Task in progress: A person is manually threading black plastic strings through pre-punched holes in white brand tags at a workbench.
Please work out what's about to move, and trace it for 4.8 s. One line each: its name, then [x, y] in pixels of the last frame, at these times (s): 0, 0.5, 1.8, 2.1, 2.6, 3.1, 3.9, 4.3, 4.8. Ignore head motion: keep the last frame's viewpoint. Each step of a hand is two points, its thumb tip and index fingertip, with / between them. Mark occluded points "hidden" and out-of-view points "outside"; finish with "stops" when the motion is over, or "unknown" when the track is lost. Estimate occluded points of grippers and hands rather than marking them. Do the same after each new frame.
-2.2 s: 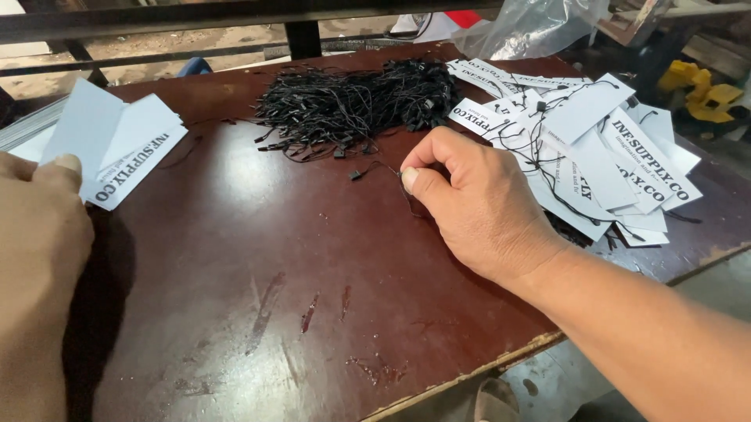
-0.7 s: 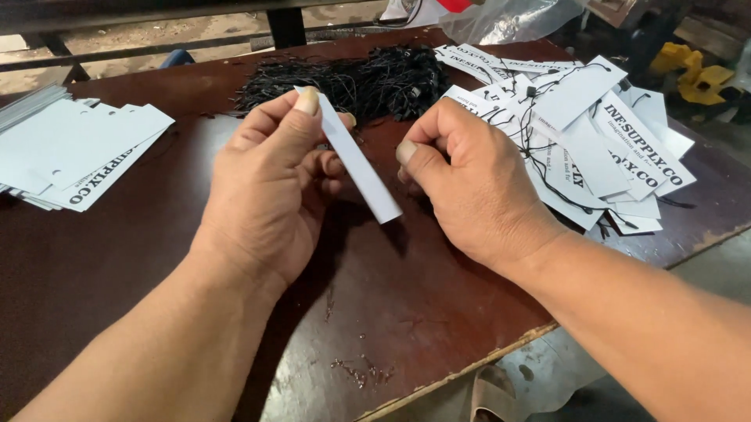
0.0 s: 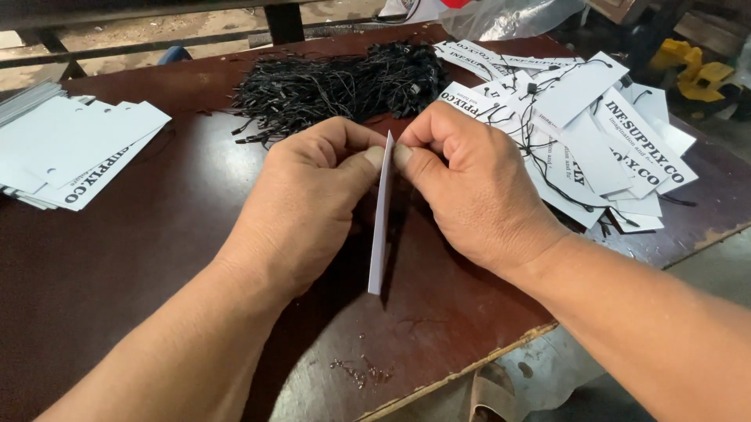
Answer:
white brand tag: [381, 213] [407, 229] [447, 161] [445, 159] [442, 162] [479, 153] [580, 145] stops
black plastic string: [397, 158] [395, 154] [335, 112] [329, 113] [428, 94] [481, 85] hidden hidden hidden
black plastic string: hidden hidden hidden hidden hidden hidden hidden [311, 149] [352, 145]
left hand: [382, 151]/[393, 165] [383, 156]/[377, 174] [216, 117]/[190, 140] [228, 116]/[203, 128] [280, 118]/[269, 124] [294, 131]/[283, 134] [256, 147]/[275, 134] [264, 147]/[281, 138] [273, 148]/[291, 142]
right hand: [402, 150]/[407, 166] [407, 162]/[389, 184] [457, 124]/[457, 103] [458, 119]/[469, 117] [455, 123]/[464, 118] [502, 112]/[512, 113] [434, 123]/[413, 112] [312, 174]/[316, 156] [351, 154]/[371, 156]

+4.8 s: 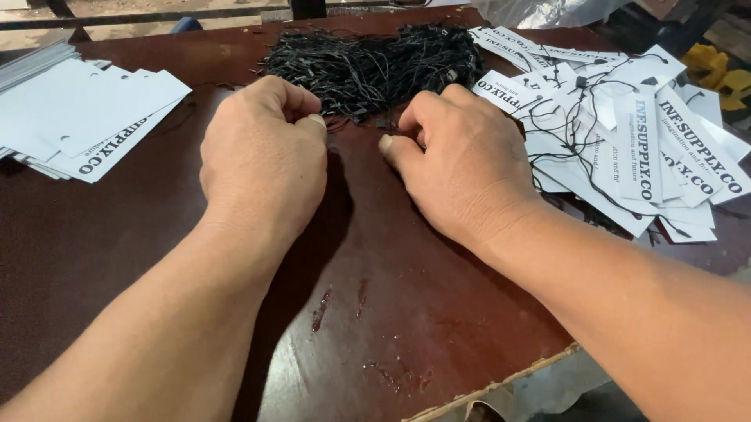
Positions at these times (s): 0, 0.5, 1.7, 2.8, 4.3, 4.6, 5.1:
white brand tag: hidden hidden hidden hidden [118, 95] [121, 101] [282, 106]
black plastic string: [387, 129] [417, 113] [421, 97] [400, 161] [411, 151] [407, 154] [400, 142]
left hand: [306, 126]/[324, 121] [382, 148]/[413, 91] [318, 81]/[329, 85] [416, 144]/[410, 121] [115, 128]/[53, 113] [81, 107]/[72, 105] [246, 122]/[239, 72]
right hand: [386, 138]/[406, 142] [427, 107]/[449, 135] [537, 108]/[523, 80] [420, 173]/[411, 172] [423, 155]/[436, 176] [418, 156]/[430, 176] [419, 149]/[425, 166]

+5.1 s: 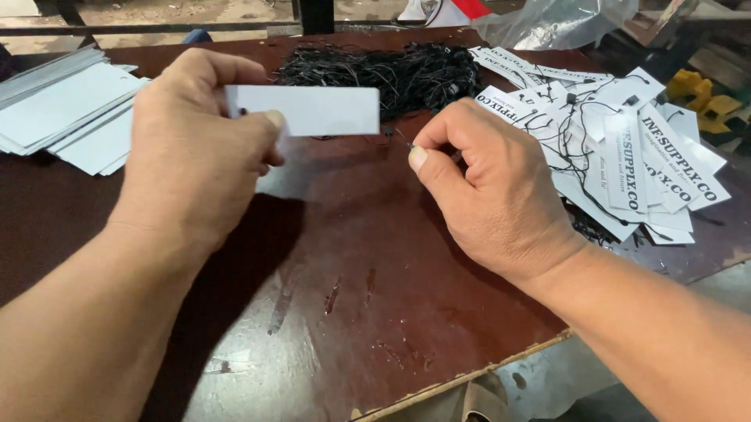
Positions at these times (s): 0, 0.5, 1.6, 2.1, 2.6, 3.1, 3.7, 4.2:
white brand tag: [303, 111] [380, 157] [419, 211] [421, 207] [426, 213] [424, 217] [438, 218] [458, 221]
black plastic string: [410, 145] [396, 168] [415, 145] [421, 141] [429, 141] [422, 144] [420, 154] [421, 157]
left hand: [270, 124]/[266, 80] [361, 115]/[351, 120] [409, 157]/[417, 164] [417, 146]/[422, 149] [425, 154]/[429, 152] [409, 147]/[420, 157] [411, 158]/[410, 169] [413, 161]/[409, 175]
right hand: [426, 152]/[431, 167] [404, 171]/[419, 181] [427, 148]/[437, 162] [431, 146]/[442, 161] [432, 147]/[445, 165] [427, 147]/[442, 164] [430, 154]/[443, 175] [425, 150]/[439, 176]

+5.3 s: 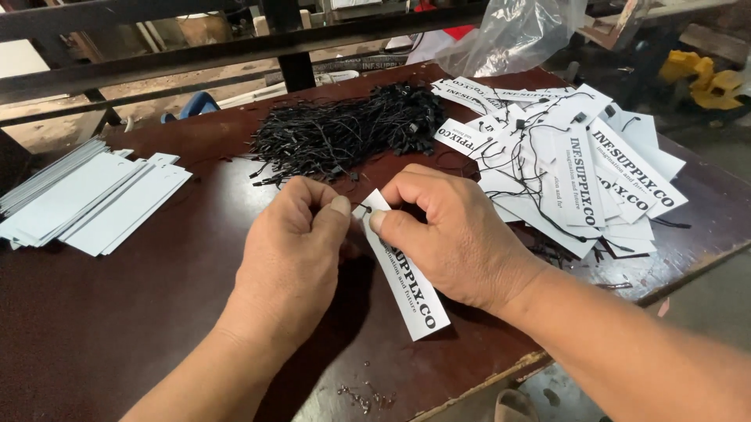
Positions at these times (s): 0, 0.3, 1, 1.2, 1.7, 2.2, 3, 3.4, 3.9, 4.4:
white brand tag: [402, 266] [401, 259] [414, 222] [431, 204] [428, 193] [499, 138] [535, 154] [552, 162] stops
black plastic string: [359, 206] [325, 194] [311, 173] [314, 166] [304, 205] [472, 118] hidden hidden hidden hidden
left hand: [340, 206]/[343, 224] [282, 184]/[275, 192] [224, 167]/[216, 181] [205, 165]/[198, 182] [228, 178]/[221, 174] [333, 226]/[335, 220] [267, 178]/[277, 168] [298, 202]/[312, 205] [301, 211]/[320, 210] [304, 211]/[320, 211]
right hand: [375, 216]/[390, 232] [380, 211]/[397, 228] [413, 178]/[419, 194] [440, 161]/[442, 179] [453, 171]/[446, 143] [530, 132]/[508, 112] [477, 144]/[451, 130] [373, 191]/[348, 174] [376, 193]/[380, 194] [380, 196]/[394, 199]

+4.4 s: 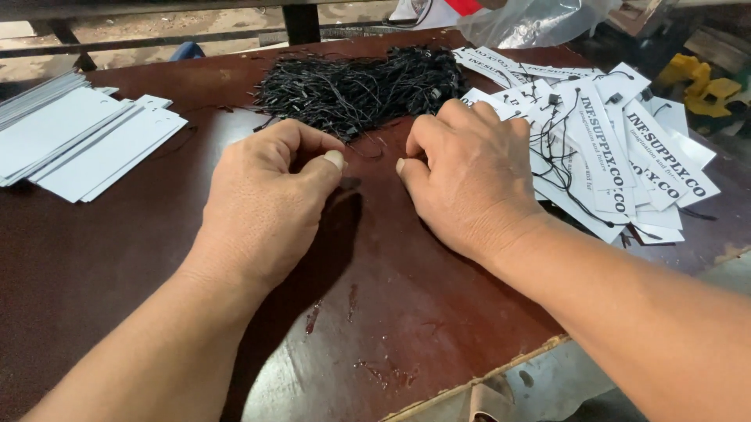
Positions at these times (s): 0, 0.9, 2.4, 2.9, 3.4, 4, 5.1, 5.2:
black plastic string: [385, 149] [427, 148] [408, 202] [411, 199] [407, 203] [400, 206] [431, 207] [429, 207]
left hand: [331, 163]/[346, 166] [348, 169]/[362, 163] [398, 210]/[402, 209] [402, 204]/[401, 215] [398, 206]/[402, 205] [393, 200]/[397, 177] [294, 149]/[309, 151] [258, 142]/[273, 138]
right hand: [405, 160]/[419, 164] [517, 121]/[511, 143] [416, 199]/[430, 216] [417, 202]/[433, 214] [418, 196]/[434, 212] [402, 213]/[410, 197] [455, 160]/[457, 175] [452, 167]/[457, 177]

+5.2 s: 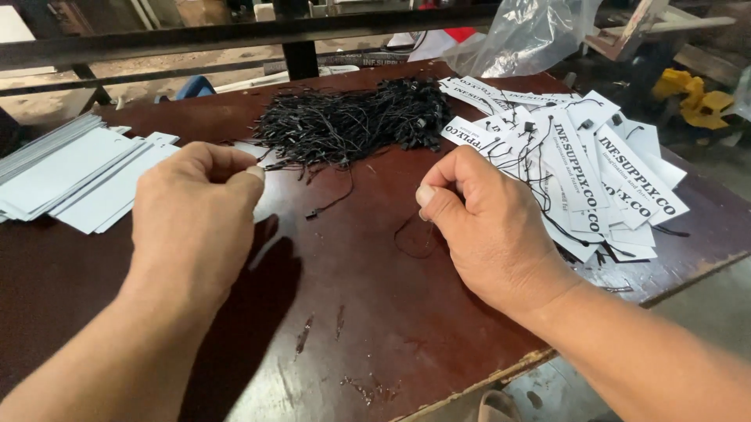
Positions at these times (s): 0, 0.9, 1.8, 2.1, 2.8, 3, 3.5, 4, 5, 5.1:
white brand tag: hidden [142, 180] [293, 171] [422, 209] [397, 243] [400, 243] [403, 250] [426, 260] [432, 265] [432, 264]
black plastic string: [408, 232] [409, 234] [409, 235] [443, 179] [424, 190] [422, 191] stops
left hand: [250, 178]/[264, 174] [94, 183]/[70, 198] [269, 193]/[276, 176] [401, 245]/[429, 188] [400, 213]/[429, 198] [411, 221]/[433, 197] [404, 175]/[399, 225] [411, 201]/[414, 209] [406, 199]/[394, 205] [405, 199]/[392, 203]
right hand: [428, 195]/[432, 203] [429, 199]/[433, 212] [429, 198]/[431, 211] [453, 175]/[455, 186] [436, 191]/[439, 202] [432, 190]/[437, 203] [421, 190]/[431, 204] [424, 197]/[417, 204] [435, 192]/[421, 220] [436, 177]/[468, 222]

